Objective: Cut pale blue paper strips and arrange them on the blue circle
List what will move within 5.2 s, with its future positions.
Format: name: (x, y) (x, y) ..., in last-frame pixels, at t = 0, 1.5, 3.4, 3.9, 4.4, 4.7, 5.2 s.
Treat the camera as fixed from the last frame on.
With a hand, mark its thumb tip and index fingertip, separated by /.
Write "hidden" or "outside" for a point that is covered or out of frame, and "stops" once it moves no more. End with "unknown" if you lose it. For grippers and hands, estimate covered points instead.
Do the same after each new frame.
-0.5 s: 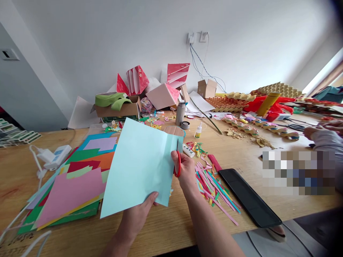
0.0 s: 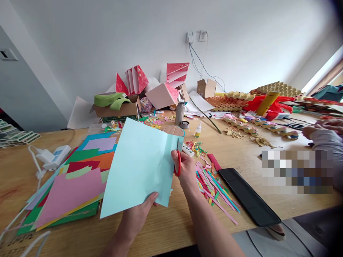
pale blue paper sheet: (140, 166) (142, 167) hidden (110, 144) (105, 148) (101, 149) (122, 146)
red-handled scissors: (178, 157) (181, 157) (163, 167) (167, 164) (160, 172) (152, 178) (167, 164)
right hand: (171, 150)/(176, 164) (175, 148)/(178, 162) (157, 163)/(155, 167) (165, 157)/(157, 163) (150, 165)/(152, 176) (142, 176)/(147, 183) (154, 166)/(156, 162)

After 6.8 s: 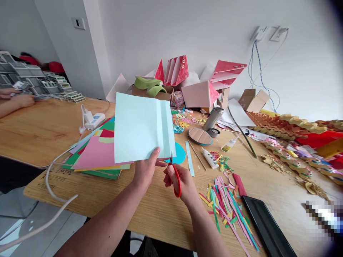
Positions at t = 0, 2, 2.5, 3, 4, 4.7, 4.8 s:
pale blue paper sheet: (144, 128) (146, 129) hidden hidden (151, 130) (153, 130) (155, 129)

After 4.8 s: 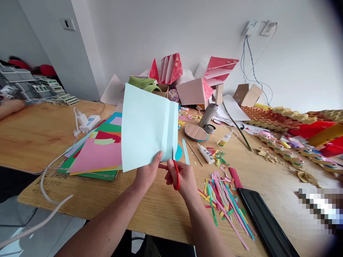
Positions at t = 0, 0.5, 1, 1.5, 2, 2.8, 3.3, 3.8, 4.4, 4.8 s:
pale blue paper sheet: (149, 128) (151, 130) (150, 130) (150, 132) (150, 131) (151, 131) (153, 131) stops
left hand: (162, 151)/(157, 146) (164, 152)/(158, 145) (165, 153)/(159, 145) (165, 153)/(159, 145) (165, 153)/(160, 146) (165, 153)/(160, 146) (166, 154)/(163, 151) stops
right hand: (166, 159)/(165, 172) (166, 159)/(166, 170) (166, 159)/(168, 170) (167, 159)/(168, 170) (168, 158)/(168, 171) (169, 158)/(169, 171) (170, 157)/(169, 171) (171, 157)/(172, 172) stops

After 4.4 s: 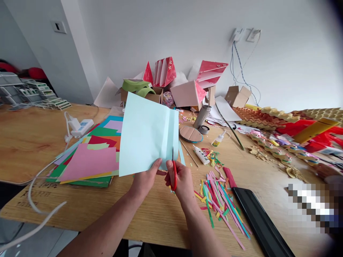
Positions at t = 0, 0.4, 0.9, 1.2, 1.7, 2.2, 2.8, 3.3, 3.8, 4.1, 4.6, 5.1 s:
pale blue paper sheet: (148, 136) (149, 136) (149, 137) (149, 137) (148, 138) (150, 136) (151, 137) (151, 137) (119, 133) (117, 134) (122, 134) (139, 132)
left hand: (162, 158)/(160, 156) (162, 158)/(160, 155) (162, 158)/(159, 154) (163, 158)/(160, 156) (163, 158)/(159, 155) (165, 158)/(158, 151) (165, 160)/(159, 153) (165, 159)/(160, 155) (144, 146)/(134, 139) (143, 146)/(131, 138) (145, 147)/(135, 140) (154, 152)/(149, 151)
right hand: (166, 159)/(167, 174) (167, 159)/(167, 173) (167, 159)/(167, 173) (167, 159)/(167, 173) (168, 159)/(167, 173) (168, 159)/(168, 173) (169, 159)/(169, 172) (169, 158)/(169, 173) (160, 163)/(161, 174) (162, 161)/(162, 173) (166, 160)/(165, 171) (163, 162)/(162, 174)

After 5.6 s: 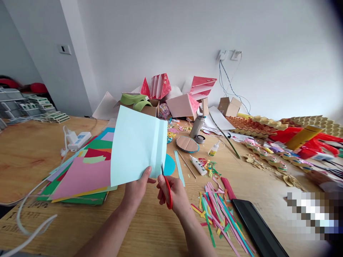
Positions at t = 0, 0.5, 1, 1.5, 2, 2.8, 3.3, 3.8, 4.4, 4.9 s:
pale blue paper sheet: (138, 146) (145, 149) (143, 148) (134, 146) (134, 147) (141, 149) (145, 151) (146, 153) stops
red-handled scissors: (166, 185) (170, 182) (171, 181) (168, 181) (172, 183) (171, 182) (173, 180) stops
left hand: (153, 167)/(148, 166) (156, 169)/(153, 168) (155, 169)/(150, 164) (151, 164)/(144, 159) (151, 164)/(142, 156) (154, 168)/(150, 165) (157, 170)/(151, 163) (159, 171)/(149, 160) (159, 172)/(150, 162) (160, 172)/(153, 164)
right hand: (158, 173)/(158, 189) (162, 171)/(162, 187) (164, 170)/(163, 187) (161, 171)/(159, 187) (167, 172)/(162, 187) (164, 171)/(162, 189) (167, 168)/(165, 186) (168, 166)/(166, 184) (167, 167)/(166, 183) (166, 168)/(166, 184)

